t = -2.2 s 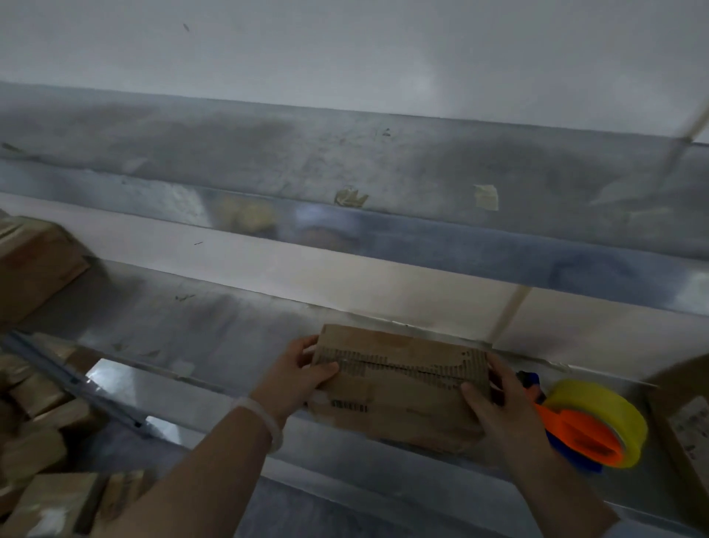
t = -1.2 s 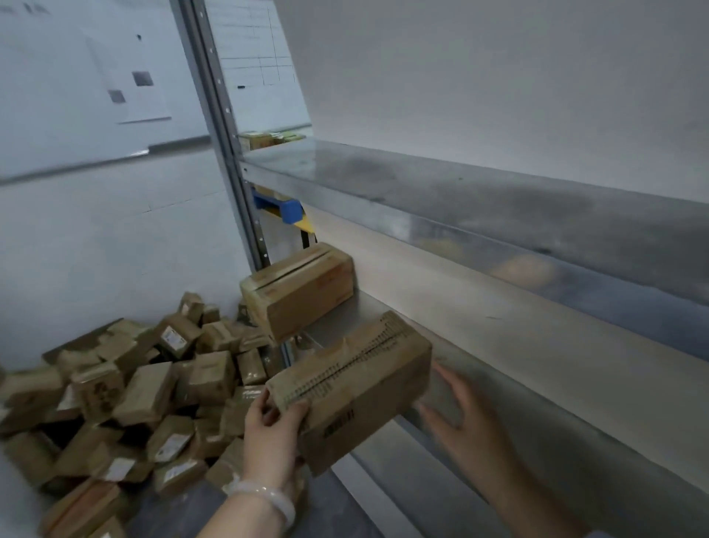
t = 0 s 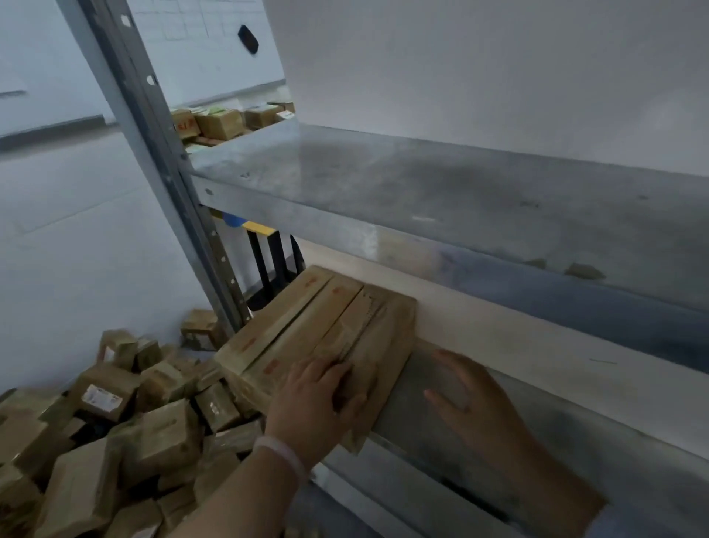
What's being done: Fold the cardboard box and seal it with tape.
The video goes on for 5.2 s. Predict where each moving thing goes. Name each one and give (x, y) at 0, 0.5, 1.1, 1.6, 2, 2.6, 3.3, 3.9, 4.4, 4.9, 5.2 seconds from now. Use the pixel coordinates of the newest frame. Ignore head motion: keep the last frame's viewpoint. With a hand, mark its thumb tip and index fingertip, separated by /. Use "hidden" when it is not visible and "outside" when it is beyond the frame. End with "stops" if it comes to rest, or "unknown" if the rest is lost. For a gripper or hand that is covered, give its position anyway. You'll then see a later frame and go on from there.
cardboard box with printed barcode: (363, 355) (360, 373) hidden hidden hidden hidden hidden hidden hidden hidden hidden
left hand: (363, 391)/(351, 356) (542, 452)/(543, 402) unknown
right hand: (422, 389)/(425, 350) (649, 536)/(689, 484) unknown

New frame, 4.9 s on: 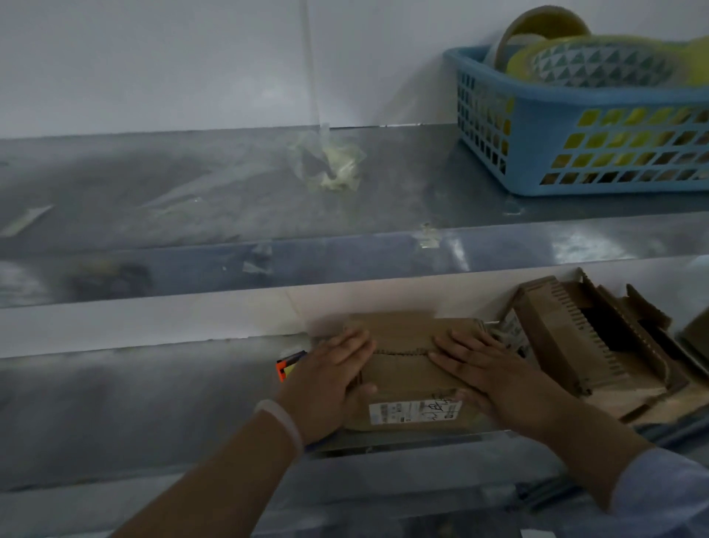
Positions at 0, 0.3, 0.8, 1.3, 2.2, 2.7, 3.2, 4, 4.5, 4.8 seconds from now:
cardboard box with white label: (412, 372) (411, 368) (418, 368) (470, 368) (424, 382) (433, 377) (433, 377) (433, 377) (433, 377) (435, 370)
blue and orange tape dispenser with yellow tape: (290, 367) (290, 367) (300, 400) (391, 364) (479, 329) (443, 330) (451, 321) (507, 321) stops
left hand: (376, 381)/(376, 331) (379, 387)/(368, 343) (298, 390)/(308, 398) (326, 378)/(369, 357) (389, 358)/(383, 342) (369, 308)/(382, 318) (381, 317)/(386, 315) (329, 323)/(336, 332) (327, 346)/(333, 354) (343, 350)/(348, 361)
right hand: (449, 387)/(431, 343) (404, 390)/(401, 331) (401, 389)/(400, 337) (434, 357)/(397, 354) (492, 294)/(479, 274) (446, 318)/(428, 291) (456, 310)/(437, 283) (512, 311)/(487, 284) (497, 306)/(468, 284) (491, 308)/(462, 288)

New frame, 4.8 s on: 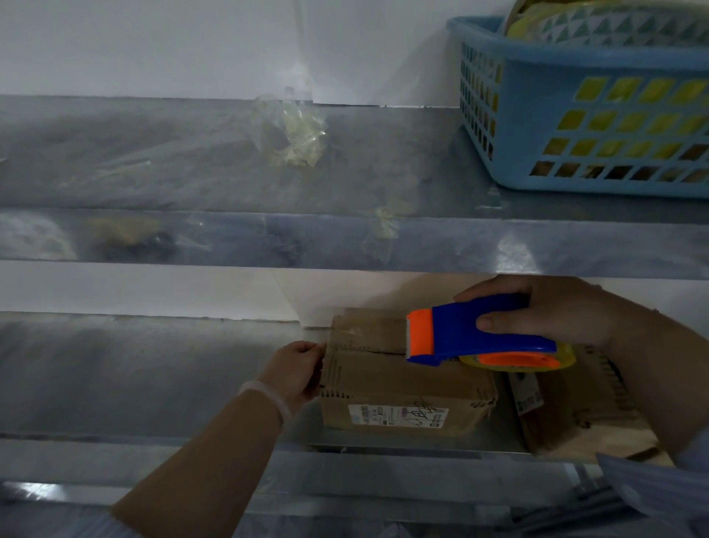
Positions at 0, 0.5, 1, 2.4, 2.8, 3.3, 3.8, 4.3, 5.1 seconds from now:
cardboard box with white label: (404, 379) (407, 380) (339, 383) (317, 383) (317, 381) (290, 380) (282, 389) (285, 384) (296, 375)
blue and orange tape dispenser with yellow tape: (485, 336) (485, 336) (414, 338) (397, 338) (452, 341) (441, 368) (442, 372) (441, 371) (488, 370)
left hand: (328, 345)/(334, 356) (343, 317)/(335, 321) (286, 326)/(295, 338) (326, 405)/(316, 317) (323, 398)/(317, 316) (286, 397)/(291, 318) (301, 402)/(308, 321) (331, 406)/(338, 341) (354, 399)/(367, 345)
right hand: (479, 319)/(453, 293) (469, 321)/(445, 294) (398, 328)/(384, 303) (380, 329)/(365, 299) (449, 328)/(422, 295) (440, 353)/(422, 326) (442, 357)/(423, 330) (438, 351)/(421, 324) (495, 356)/(470, 328)

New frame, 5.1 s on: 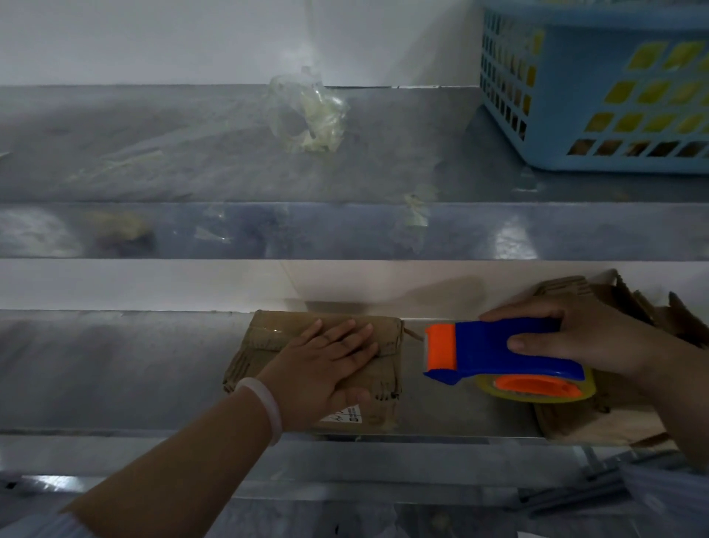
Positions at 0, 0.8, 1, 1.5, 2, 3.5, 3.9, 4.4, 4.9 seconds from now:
cardboard box with white label: (318, 368) (316, 370) (303, 368) (294, 369) (296, 367) (294, 366) (289, 365) (296, 367) (303, 366)
blue and orange tape dispenser with yellow tape: (507, 357) (479, 382) (485, 360) (461, 352) (448, 374) stops
left hand: (369, 388)/(380, 335) (369, 387)/(380, 337) (357, 386)/(366, 332) (345, 390)/(354, 333) (348, 387)/(353, 328) (267, 386)/(277, 346) (238, 381)/(255, 339) (263, 327)/(264, 321) (245, 320)/(260, 330)
right hand: (513, 344)/(486, 315) (459, 360)/(448, 337) (485, 335)/(474, 310) (460, 417)/(442, 383) (356, 374)/(363, 331) (295, 386)/(308, 352) (298, 385)/(314, 350) (320, 341)/(355, 320) (362, 332)/(378, 309)

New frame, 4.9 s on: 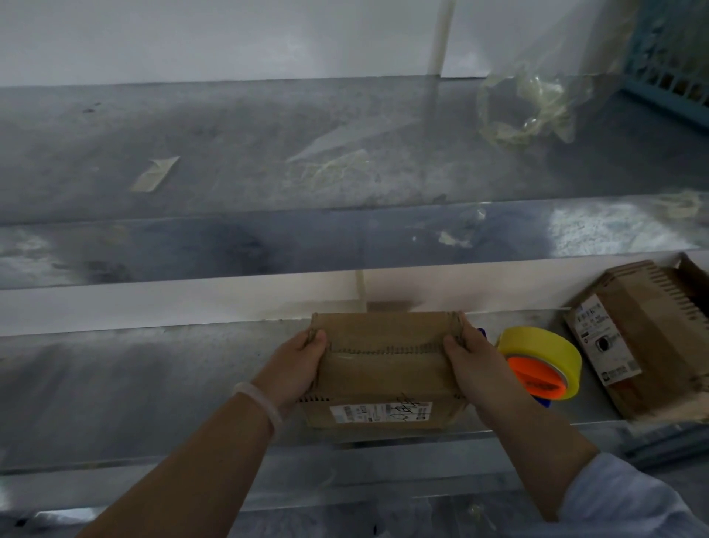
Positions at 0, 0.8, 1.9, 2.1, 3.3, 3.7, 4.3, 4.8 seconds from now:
cardboard box with white label: (384, 369) (383, 370) (392, 384) (414, 384) (425, 378) stops
blue and orange tape dispenser with yellow tape: (532, 366) (532, 366) (532, 366) (532, 366) (550, 378) (615, 357) (639, 411) (625, 439)
left hand: (324, 327)/(338, 336) (348, 374)/(352, 348) (381, 435)/(353, 366) (411, 450)/(378, 375) (551, 374)/(554, 376) (578, 373)/(589, 366) (558, 353)/(550, 359) (514, 400)/(548, 398)
right hand: (445, 330)/(452, 306) (411, 382)/(404, 357) (410, 392)/(437, 345) (440, 378)/(447, 347) (619, 375)/(601, 359) (701, 347)/(605, 339) (680, 417)/(658, 350) (671, 464)/(655, 399)

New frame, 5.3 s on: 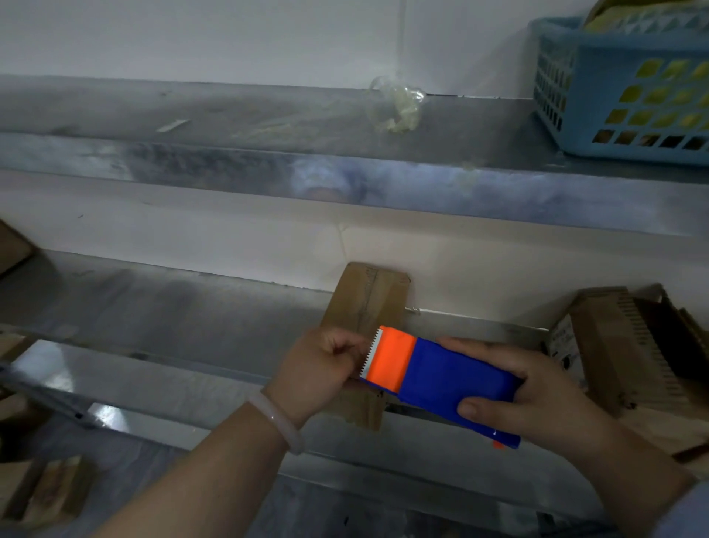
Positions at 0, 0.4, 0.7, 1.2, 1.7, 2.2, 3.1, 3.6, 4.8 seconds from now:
cardboard box with white label: (363, 327) (363, 327) (363, 327) (355, 341) (356, 341) (359, 336) (362, 335) stops
blue and orange tape dispenser with yellow tape: (443, 385) (470, 398) (460, 402) (444, 403) (443, 404) (451, 404) (480, 378) (497, 347) (474, 355)
left hand: (364, 345)/(381, 351) (266, 350)/(279, 349) (277, 350)/(290, 334) (304, 352)/(326, 339) (300, 354)/(313, 359) (354, 383)/(360, 365) (356, 380)/(362, 366) (366, 382)/(369, 367) (373, 380)/(369, 373)
right hand: (460, 406)/(446, 341) (491, 418)/(469, 354) (481, 417)/(461, 359) (456, 417)/(443, 365) (453, 416)/(442, 363) (465, 416)/(445, 374) (479, 384)/(474, 347) (508, 385)/(484, 346) (380, 383)/(375, 363)

